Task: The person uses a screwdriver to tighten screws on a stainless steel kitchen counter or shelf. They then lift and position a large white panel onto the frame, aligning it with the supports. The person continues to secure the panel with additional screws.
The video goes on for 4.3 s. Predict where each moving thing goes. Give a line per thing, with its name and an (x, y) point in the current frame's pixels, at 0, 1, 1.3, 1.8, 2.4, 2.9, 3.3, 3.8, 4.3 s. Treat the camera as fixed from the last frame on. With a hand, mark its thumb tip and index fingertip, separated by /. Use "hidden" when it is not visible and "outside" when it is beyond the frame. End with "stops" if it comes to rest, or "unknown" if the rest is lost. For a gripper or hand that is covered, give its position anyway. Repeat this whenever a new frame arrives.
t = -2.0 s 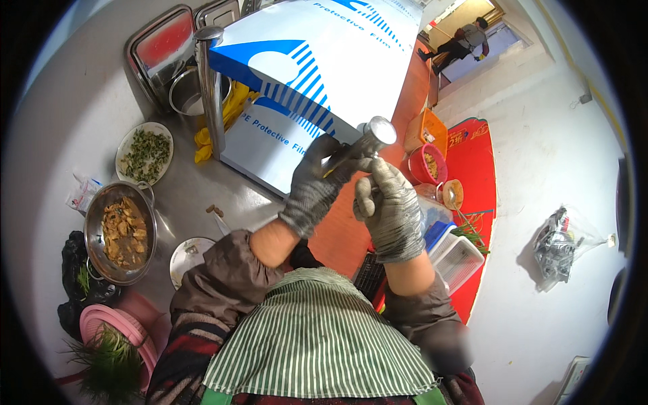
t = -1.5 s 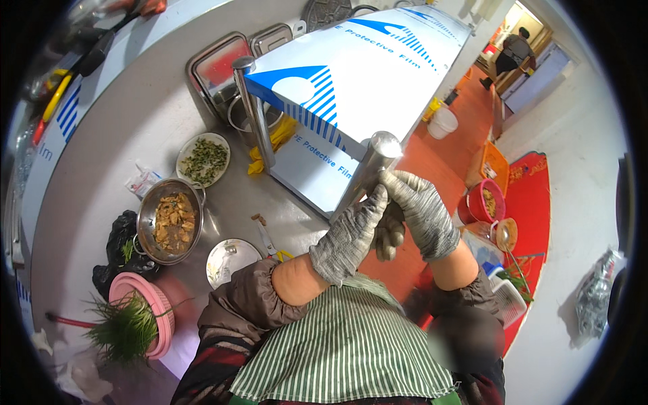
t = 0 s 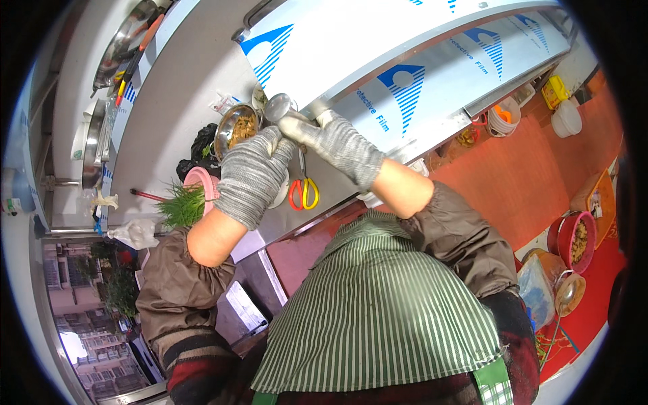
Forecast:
small silver hex key: hidden hidden hidden hidden (334, 183) (319, 223) (357, 221) stops
left hand: (290, 138)/(283, 141) (299, 146)/(291, 153) (303, 157)/(295, 156) (321, 178)/(335, 175) (327, 197)/(342, 197) (318, 211)/(325, 218) (351, 217)/(351, 219) (357, 220)/(357, 221) (354, 218)/(362, 215)
right hand: (284, 132)/(294, 118) (293, 134)/(302, 118) (298, 132)/(298, 126) (325, 195)/(326, 176) (331, 205)/(326, 188) (320, 228)/(325, 220) (352, 235)/(357, 226) (358, 225)/(363, 226) (363, 232)/(369, 234)

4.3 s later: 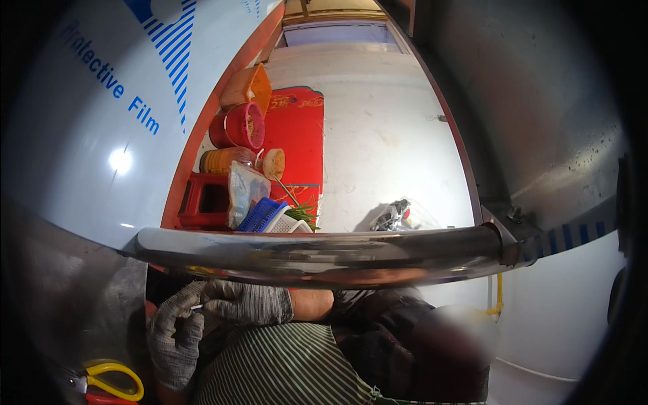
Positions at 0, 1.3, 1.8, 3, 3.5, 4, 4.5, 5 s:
small silver hex key: (197, 307) (449, 254) (443, 253) (457, 257) (455, 255) (464, 280) (440, 261) (440, 286)
left hand: (197, 315)/(189, 299) (432, 253)/(421, 188) (415, 246)/(402, 178) (457, 246)/(419, 208) (451, 286)/(487, 266) (453, 263)/(469, 261) (434, 263)/(458, 255) (453, 271)/(472, 262)
right hand: (215, 310)/(208, 303) (424, 272)/(457, 258) (424, 277)/(443, 265) (445, 254)/(456, 277) (443, 252)/(449, 278) (479, 278)/(441, 293) (443, 273)/(413, 288) (444, 274)/(417, 297)

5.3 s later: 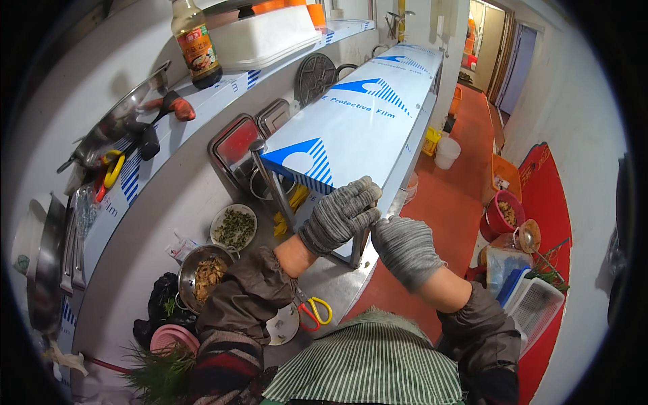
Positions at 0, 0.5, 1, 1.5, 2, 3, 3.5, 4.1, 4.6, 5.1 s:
small silver hex key: (372, 226) (369, 222) (367, 218) (379, 224) (382, 228) (384, 232) (392, 226) (389, 236) (387, 228) (388, 228)
left hand: (363, 220)/(376, 212) (355, 220)/(342, 204) (352, 205)/(361, 201) (372, 221)/(370, 208) (375, 228)/(379, 211) (382, 209)/(384, 187) (392, 210)/(392, 182) (381, 211)/(383, 198) stops
right hand: (384, 234)/(388, 235) (362, 225)/(366, 238) (375, 220)/(365, 234) (381, 228)/(373, 237) (388, 236)/(384, 234) (377, 250)/(393, 251) (398, 231)/(397, 250) (394, 239)/(385, 249) (395, 248)/(397, 246) (389, 237)/(395, 240)

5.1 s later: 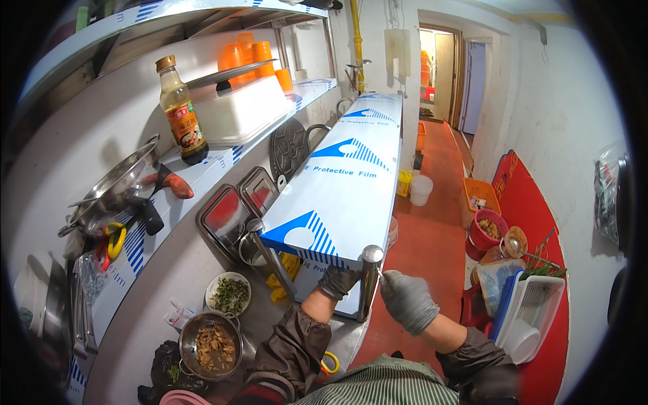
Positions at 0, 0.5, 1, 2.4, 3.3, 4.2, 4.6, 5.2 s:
left hand: (374, 262)/(372, 247) (370, 261)/(370, 254) (369, 261)/(369, 246) (363, 261)/(361, 246) (376, 269)/(381, 260) (378, 269)/(379, 261) (369, 269)/(376, 253) (373, 271)/(375, 254)
right hand: (383, 282)/(388, 283) (385, 277)/(377, 285) (384, 279)/(375, 286) (379, 273)/(378, 274) (381, 283)/(376, 285) (386, 292)/(393, 284) (395, 298)/(394, 282) (385, 291)/(388, 281)

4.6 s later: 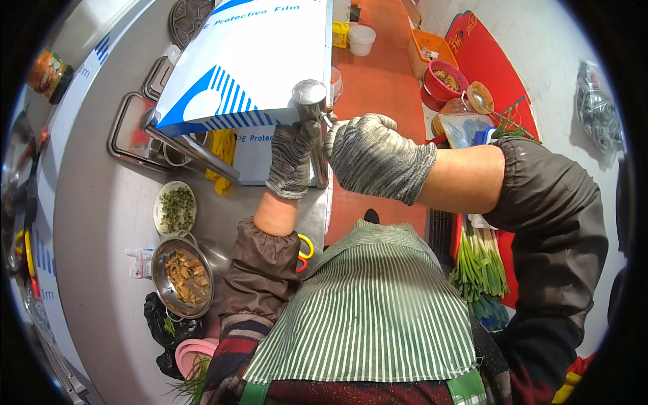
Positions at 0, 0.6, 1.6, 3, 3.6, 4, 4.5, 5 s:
left hand: (312, 121)/(317, 99) (318, 122)/(317, 100) (319, 118)/(322, 102) (313, 130)/(322, 125) (301, 112)/(296, 95) (305, 111)/(304, 95) (290, 144)/(290, 138) (318, 127)/(330, 118)
right hand: (359, 156)/(352, 134) (343, 148)/(343, 133) (345, 115)/(344, 137) (331, 128)/(329, 142) (331, 148)/(341, 143) (327, 132)/(323, 145) (325, 131)/(321, 140) (324, 152)/(339, 152)

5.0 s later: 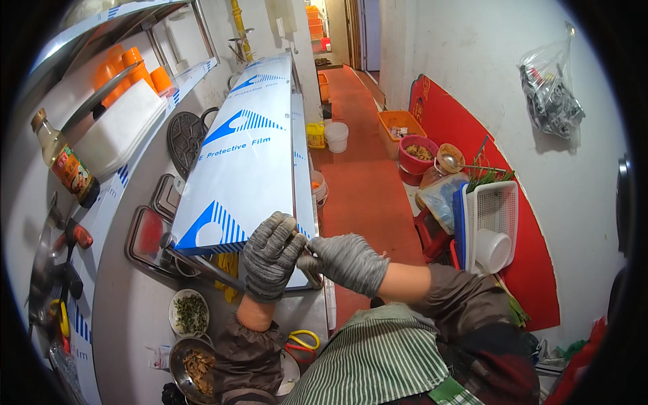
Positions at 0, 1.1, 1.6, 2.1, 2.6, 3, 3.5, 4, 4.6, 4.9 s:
small silver hex key: (306, 243) (305, 262) (307, 243) (288, 260) (288, 256) hidden hidden hidden hidden hidden
left hand: (297, 245)/(302, 238) (299, 258)/(278, 249) (303, 245)/(300, 235) (288, 255)/(290, 243) (280, 254)/(279, 246) (283, 254)/(286, 250) (284, 246)/(289, 247) (292, 249)/(282, 238) (279, 247)/(289, 244) (288, 244)/(291, 245)
right hand: (303, 263)/(317, 260) (308, 268)/(326, 267) (311, 256)/(329, 260) (294, 267)/(303, 277) (293, 274)/(301, 268) (302, 271)/(298, 251) (301, 270)/(302, 251) (304, 268)/(295, 243) stops

